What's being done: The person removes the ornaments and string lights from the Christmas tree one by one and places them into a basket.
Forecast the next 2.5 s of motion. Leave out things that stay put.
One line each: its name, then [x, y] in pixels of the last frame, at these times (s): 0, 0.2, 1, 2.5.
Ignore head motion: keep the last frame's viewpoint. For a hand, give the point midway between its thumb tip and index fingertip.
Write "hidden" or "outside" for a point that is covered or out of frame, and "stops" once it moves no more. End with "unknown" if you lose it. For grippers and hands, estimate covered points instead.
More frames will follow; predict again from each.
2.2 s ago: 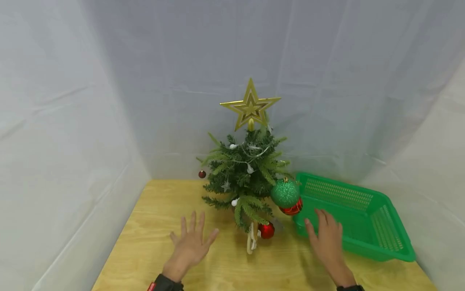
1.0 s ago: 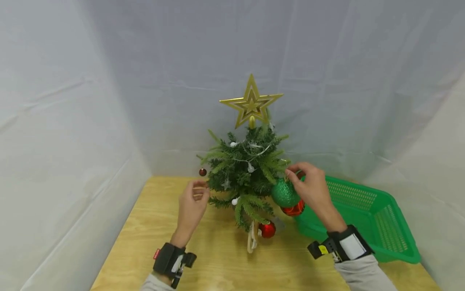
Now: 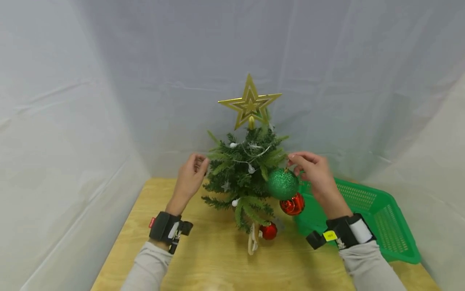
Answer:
large green glitter ball: [283, 184] [288, 184] [291, 184] [349, 206]
right hand: [280, 156] [284, 155] [284, 150] [339, 186]

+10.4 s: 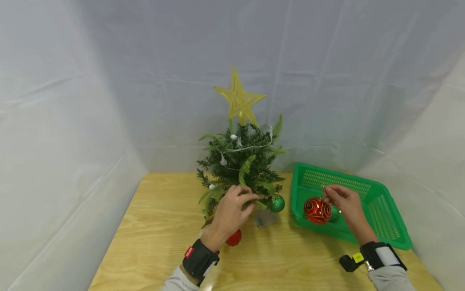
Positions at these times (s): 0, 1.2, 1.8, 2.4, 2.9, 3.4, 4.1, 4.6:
red ball with gold swirls: [318, 210] [310, 207] [309, 208] [306, 208] [304, 210] [301, 220] stops
plain red ball ornament: [234, 238] [234, 238] [234, 238] [234, 238] [234, 238] [234, 238] [226, 231] [226, 225]
left hand: [251, 200] [205, 195] [208, 199] [210, 200] stops
right hand: [314, 187] [306, 196] [306, 199] [303, 201] [304, 205] [252, 225] [230, 220] [230, 216]

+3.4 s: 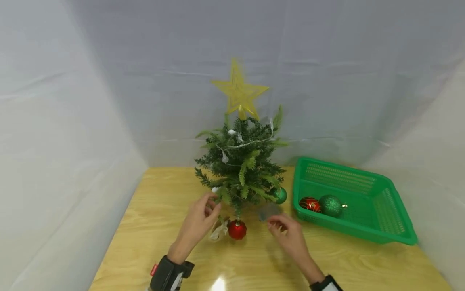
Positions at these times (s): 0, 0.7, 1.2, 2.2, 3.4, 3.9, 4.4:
plain red ball ornament: [237, 230] [236, 231] [236, 225] [235, 251] [321, 237] [325, 229] [325, 224]
right hand: [257, 220] [234, 218] [235, 214] [238, 231] [325, 211] [332, 203] [333, 201]

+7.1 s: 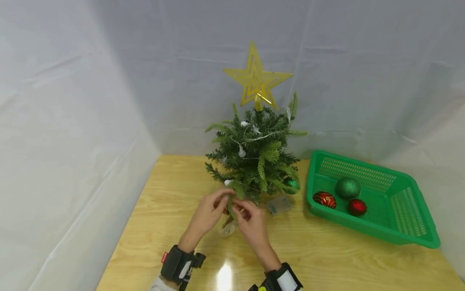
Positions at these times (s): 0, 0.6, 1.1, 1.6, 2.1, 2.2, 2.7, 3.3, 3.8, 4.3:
wooden snowman ornament: [228, 227] [234, 223] [241, 239] [249, 245] [273, 242] [280, 238] [318, 227] [360, 232] [379, 249] hidden
left hand: [227, 193] [227, 195] [227, 195] [229, 195] [232, 195] [233, 195] [237, 198] stops
right hand: [227, 203] [231, 206] [232, 219] [247, 225] [275, 220] [283, 217] [324, 205] [375, 208] [402, 221] unknown

